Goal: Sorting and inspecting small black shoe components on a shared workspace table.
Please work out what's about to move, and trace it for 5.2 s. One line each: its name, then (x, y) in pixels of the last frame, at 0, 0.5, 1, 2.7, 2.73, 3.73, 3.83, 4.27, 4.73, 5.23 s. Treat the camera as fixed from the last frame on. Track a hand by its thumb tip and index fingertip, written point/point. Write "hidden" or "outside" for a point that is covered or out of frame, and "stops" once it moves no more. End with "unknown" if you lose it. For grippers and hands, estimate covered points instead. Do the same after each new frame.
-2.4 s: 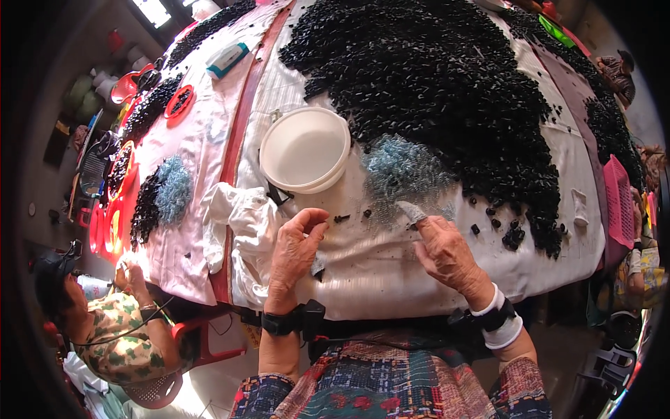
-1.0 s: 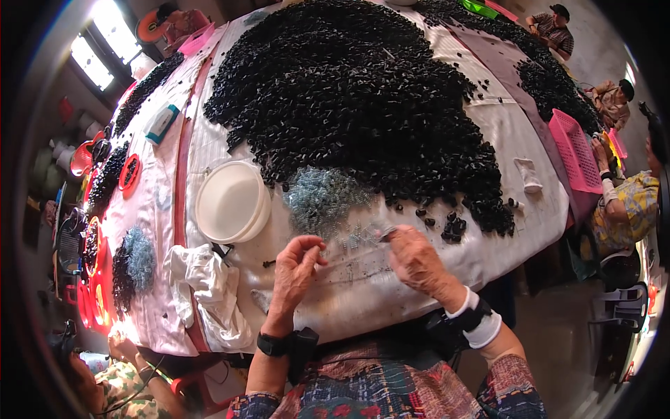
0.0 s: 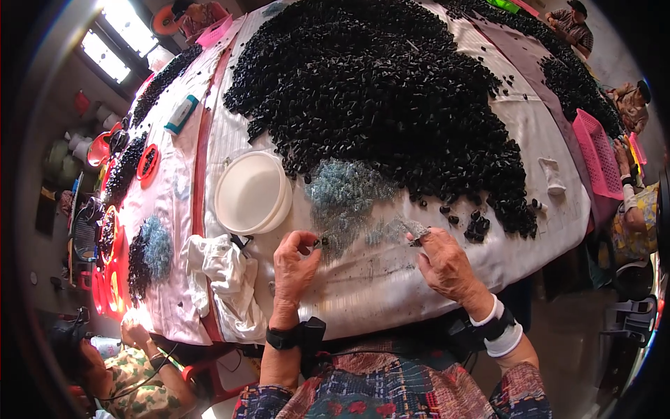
small black plastic cap: (317, 245) (323, 238) (408, 237) (378, 267) (379, 266) (376, 271) (378, 271) (380, 272) (381, 273) (374, 270)
left hand: (318, 251)/(313, 238) (323, 243)/(318, 238) (407, 243)/(401, 235) (378, 270)/(379, 261) (377, 270)/(378, 262) (372, 275)/(373, 267) stops
right hand: (420, 257)/(416, 236) (437, 253)/(436, 233) (458, 240)/(460, 223) (439, 234)/(434, 215) (439, 233)/(434, 215) (439, 229)/(435, 207) (440, 234)/(436, 214) (510, 218)/(513, 201) (502, 214)/(507, 190) (429, 227)/(421, 205)

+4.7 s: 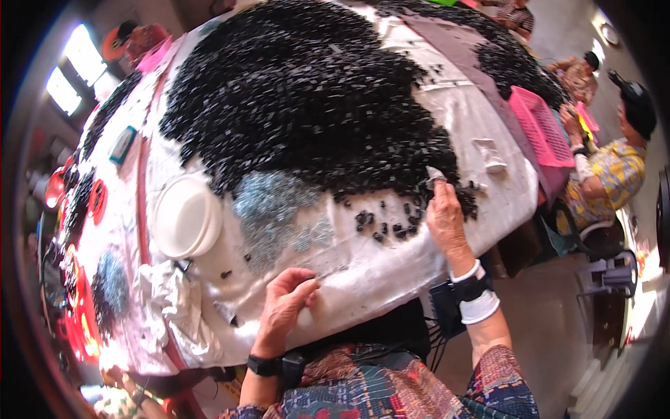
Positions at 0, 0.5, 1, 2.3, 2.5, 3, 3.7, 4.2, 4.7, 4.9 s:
small black plastic cap: (315, 280) (307, 278) (303, 276) (296, 258) (299, 261) (303, 266) (305, 266) stops
left hand: (313, 282)/(312, 275) (310, 285)/(310, 276) (304, 284)/(304, 273) (289, 266)/(291, 255) (293, 268)/(297, 256) (304, 274)/(301, 261) (306, 272)/(304, 261) stops
right hand: (435, 201)/(436, 177) (356, 227)/(344, 206) (315, 222)/(309, 207) (308, 244)/(306, 219) (308, 253)/(303, 225) (314, 266)/(296, 245) (318, 264)/(298, 246) (319, 271)/(303, 252) stops

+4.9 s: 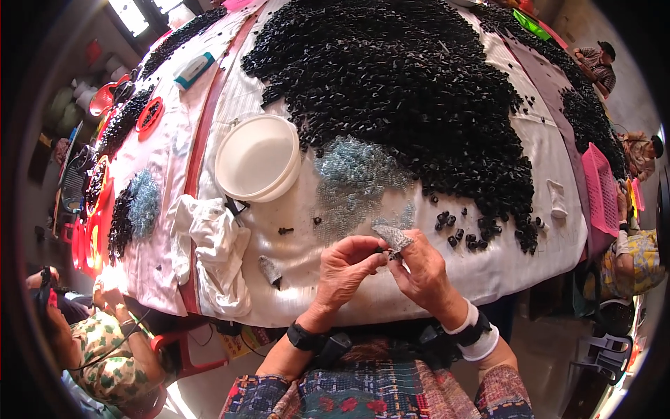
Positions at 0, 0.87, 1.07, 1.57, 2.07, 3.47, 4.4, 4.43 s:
small black plastic cap: (380, 251) (385, 249) (382, 252) (387, 253) (386, 257) (387, 253) (373, 257) (366, 256)
left hand: (381, 257)/(381, 241) (386, 257)/(386, 243) (384, 258)/(384, 244) (385, 263)/(388, 247) (382, 265)/(386, 248) (386, 263)/(388, 247) (371, 265)/(372, 254) (365, 263)/(367, 252)
right hand: (395, 254)/(388, 234) (395, 253)/(393, 231) (396, 255)/(391, 236) (396, 252)/(397, 230) (404, 247)/(408, 224) (406, 266)/(401, 239) (403, 230)/(400, 212) (386, 229)/(382, 210)

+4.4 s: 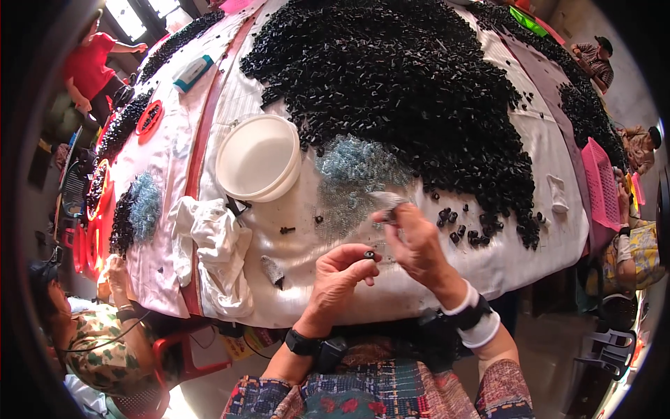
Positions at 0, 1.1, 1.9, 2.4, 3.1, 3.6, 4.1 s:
small black plastic cap: (370, 255) (334, 234) (403, 222) (391, 233) (401, 239) (405, 243) (401, 244)
small black plastic pin: hidden (345, 235) (409, 225) (402, 235) (414, 232) (411, 235) (406, 238)
left hand: (369, 262)/(370, 251) (327, 242)/(331, 227) (394, 228)/(399, 216) (388, 242)/(393, 226) (398, 250)/(398, 232) (403, 254)/(400, 239) (401, 254)/(398, 241)
right hand: (389, 227)/(384, 208) (354, 231)/(353, 198) (414, 220)/(418, 193) (410, 234)/(414, 211) (422, 234)/(437, 212) (417, 238)/(428, 215) (412, 242)/(422, 221)

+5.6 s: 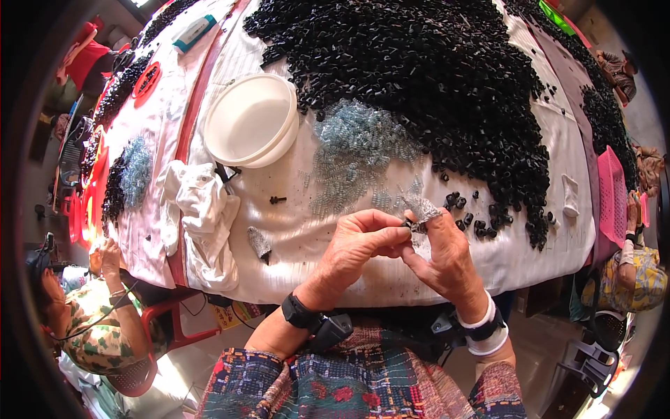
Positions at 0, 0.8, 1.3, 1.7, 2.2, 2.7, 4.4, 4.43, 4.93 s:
small black plastic cap: (408, 224) (404, 228) (405, 228) (406, 231) (413, 232) (413, 235) (406, 243) (406, 243) (415, 241)
left hand: (398, 230)/(401, 224) (396, 210)/(400, 208) (397, 215)/(398, 214) (399, 223)/(400, 220) (402, 233)/(406, 232) (402, 234)/(410, 233) (384, 234)/(400, 240) (384, 234)/(400, 240) (401, 238)/(412, 240)
right hand: (411, 246)/(411, 211) (402, 236)/(404, 201) (396, 236)/(405, 212) (395, 238)/(406, 221) (403, 241)/(412, 219) (402, 242)/(409, 215) (400, 252)/(411, 233) (399, 252)/(411, 234) (401, 247)/(411, 222)

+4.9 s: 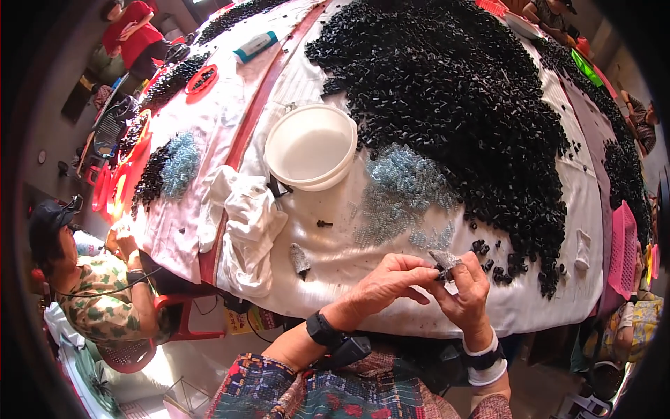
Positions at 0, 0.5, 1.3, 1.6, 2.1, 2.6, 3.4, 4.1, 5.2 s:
small black plastic cap: (442, 275) (309, 143) (310, 162) stops
small black plastic cap: hidden hidden hidden hidden hidden (475, 263) (421, 272) (415, 269) (419, 263)
left hand: (430, 271)/(438, 275) (295, 146)/(314, 148) (408, 251)/(420, 251) (400, 245)/(414, 243) (412, 257)/(428, 253) (424, 264)/(434, 263) (418, 269)/(422, 266) (412, 274)/(418, 265) (416, 270)/(419, 262)
right hand: (428, 280)/(441, 259) (476, 254)/(486, 240) (480, 253)/(485, 232) (454, 247)/(450, 220) (495, 259)/(503, 242) (467, 274)/(482, 251) (493, 248)/(493, 230) (484, 253)/(488, 237) (451, 260)/(455, 244)

